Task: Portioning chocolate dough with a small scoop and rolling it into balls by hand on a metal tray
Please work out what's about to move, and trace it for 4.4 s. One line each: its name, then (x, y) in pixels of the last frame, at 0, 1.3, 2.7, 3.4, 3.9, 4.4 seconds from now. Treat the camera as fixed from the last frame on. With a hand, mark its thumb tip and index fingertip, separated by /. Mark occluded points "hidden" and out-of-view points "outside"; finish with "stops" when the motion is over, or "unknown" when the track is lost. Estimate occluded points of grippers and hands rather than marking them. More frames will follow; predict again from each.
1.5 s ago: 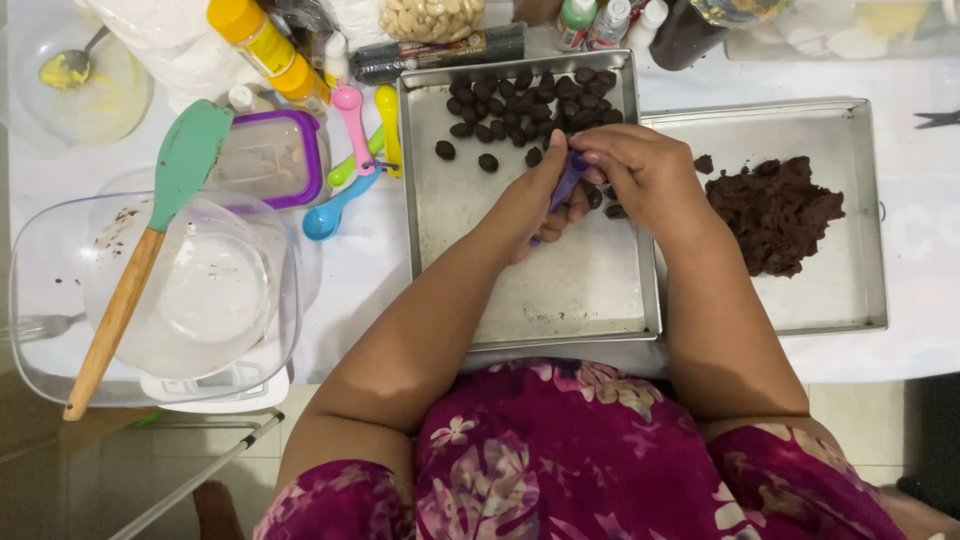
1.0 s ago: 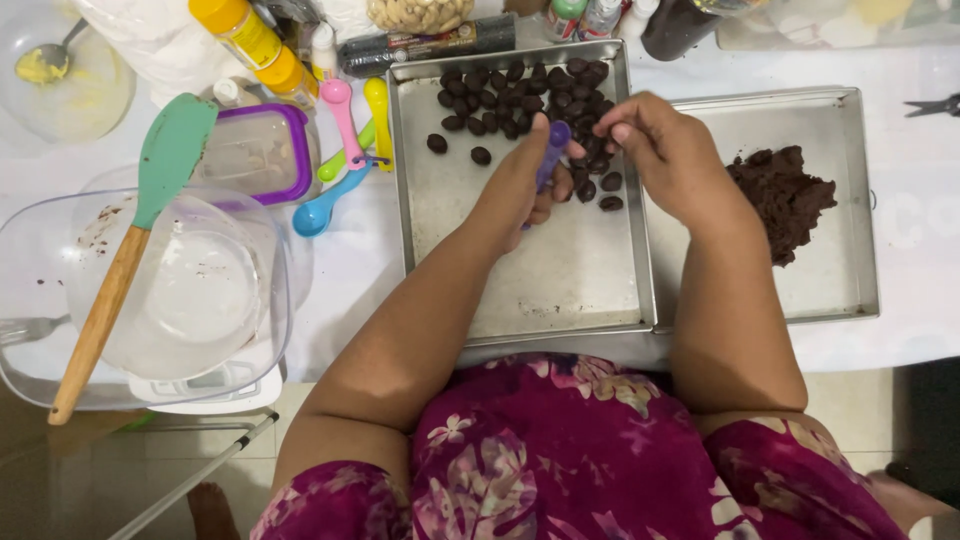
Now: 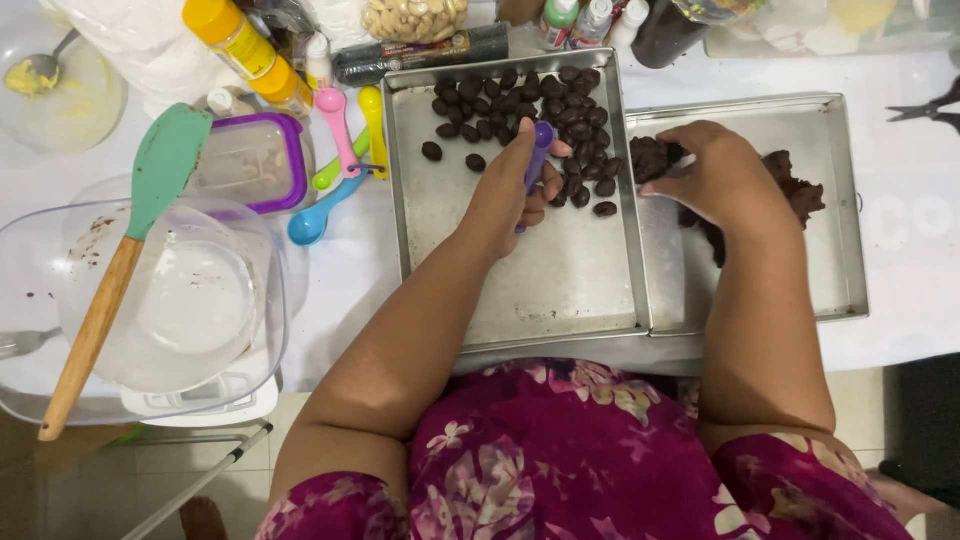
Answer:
purple measuring spoon: (537, 156) (550, 185) (550, 196) (552, 187) stops
small chocolate dough piece: (670, 153) (570, 156) stops
left hand: (528, 119)/(568, 155) (550, 137)/(573, 173) (568, 146)/(579, 165) (559, 143)/(578, 166) (557, 141)/(581, 165) (559, 144)/(577, 176)
right hand: (645, 195)/(661, 139) (572, 174)/(562, 136) (581, 161)/(582, 146) (567, 158)/(565, 140) (645, 116)/(631, 122) (570, 157)/(573, 141)

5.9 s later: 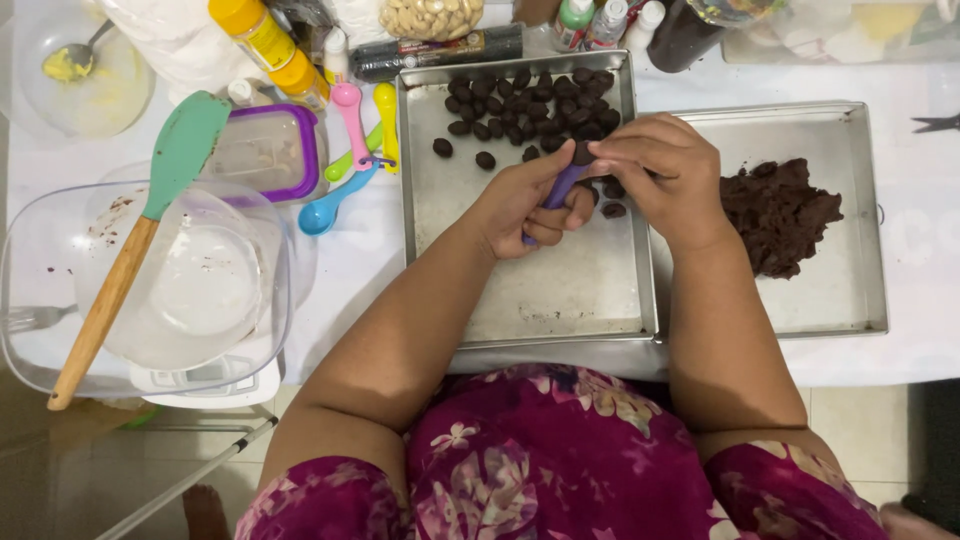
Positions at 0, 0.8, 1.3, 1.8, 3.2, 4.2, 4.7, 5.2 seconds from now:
purple measuring spoon: (562, 185) (569, 186) (561, 185) (566, 184) (543, 153) stops
left hand: (565, 139)/(613, 171) (575, 141)/(596, 176) (566, 140)/(582, 185) (559, 132)/(597, 198) (532, 118)/(575, 130) stops
right hand: (592, 155)/(593, 152) (580, 154)/(584, 144) (572, 160)/(577, 138) (573, 160)/(576, 148) (705, 166)/(666, 124) (691, 165)/(691, 161) (688, 169)/(688, 163) (726, 173)/(710, 150)

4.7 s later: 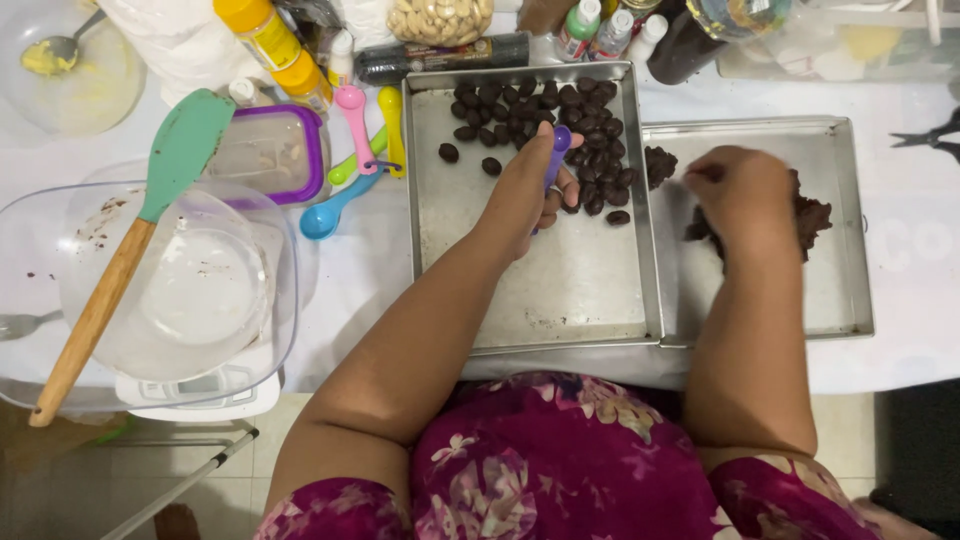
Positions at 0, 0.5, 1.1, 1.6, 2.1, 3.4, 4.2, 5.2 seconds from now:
purple measuring spoon: (555, 158) (555, 155) (556, 156) (556, 156) (555, 157) (563, 176) (561, 181) (567, 190)
small chocolate dough ball: hidden hidden hidden hidden (672, 161) (579, 141) (576, 144) hidden
left hand: (547, 122)/(582, 139) (545, 121)/(582, 139) (547, 122)/(582, 140) (547, 124)/(582, 142) (546, 123)/(583, 145) (565, 133)/(585, 153) (566, 133)/(588, 158) (584, 132)/(598, 156)
right hand: (690, 178)/(689, 172) (723, 182)/(708, 159) (707, 195)/(705, 176) (680, 185)/(671, 145) (682, 160)/(682, 145) (581, 152)/(578, 126) (587, 144)/(588, 134) (589, 150)/(593, 128)

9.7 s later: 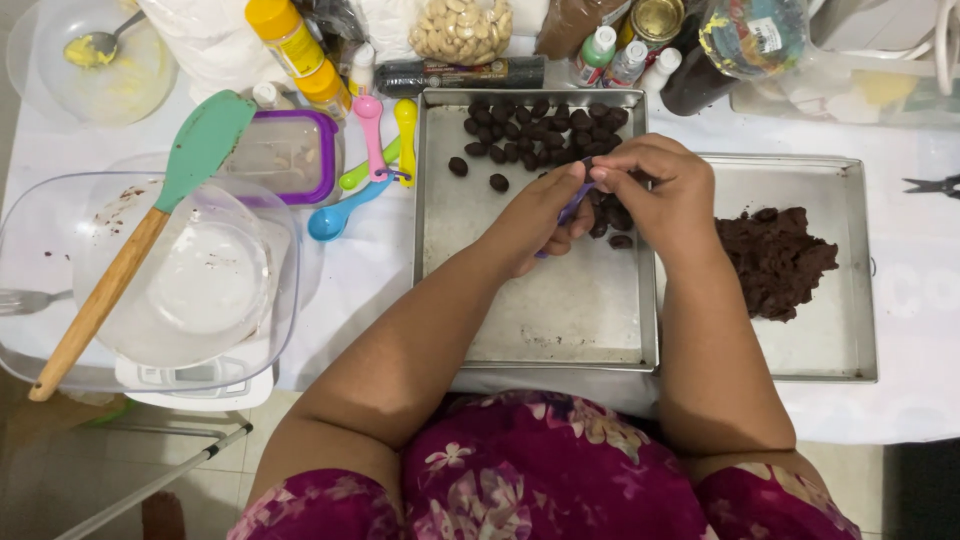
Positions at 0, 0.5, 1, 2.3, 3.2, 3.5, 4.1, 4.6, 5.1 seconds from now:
purple measuring spoon: (574, 201) (569, 200) (573, 203) (575, 200) (567, 176) stops
left hand: (581, 162)/(605, 166) (573, 150)/(606, 186) (568, 157)/(608, 189) (575, 150)/(605, 204) (563, 146)/(594, 176) stops
right hand: (594, 167)/(596, 157) (579, 174)/(582, 160) (588, 171)/(586, 164) (591, 179)/(590, 162) (710, 190)/(698, 170) (675, 205)/(680, 182) (677, 195)/(676, 186) (690, 194)/(684, 184) (687, 206)/(682, 182)

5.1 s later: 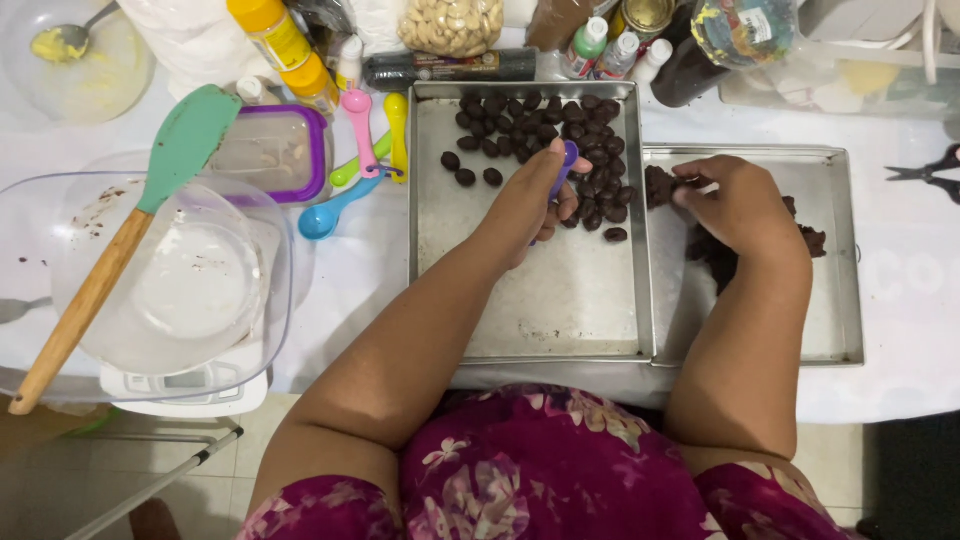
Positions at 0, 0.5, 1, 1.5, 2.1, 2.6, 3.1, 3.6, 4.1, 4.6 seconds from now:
purple measuring spoon: (564, 166) (565, 166) (570, 174) (566, 198) (563, 189) (566, 193) (562, 182) (564, 193) (573, 193) (574, 192)
small chocolate dough piece: (682, 186) (679, 188) (642, 170) (584, 171) (585, 165) (585, 159) (578, 153) (583, 154) (588, 154) hidden
left hand: (558, 139)/(589, 169) (560, 141)/(590, 170) (562, 136)/(600, 171) (570, 156)/(587, 179) (568, 153)/(589, 158) (577, 157)/(594, 160) (564, 137)/(601, 165) (570, 147)/(597, 167) (582, 147)/(610, 156) (582, 150)/(608, 159)
right hand: (682, 197)/(676, 174) (683, 194)/(677, 192) (634, 192)/(633, 158) (581, 182)/(583, 163) (579, 159)/(575, 157) (595, 154)/(599, 144) (683, 160)/(678, 159) (582, 160)/(579, 155) (593, 158)/(601, 148) (589, 156)/(590, 142)

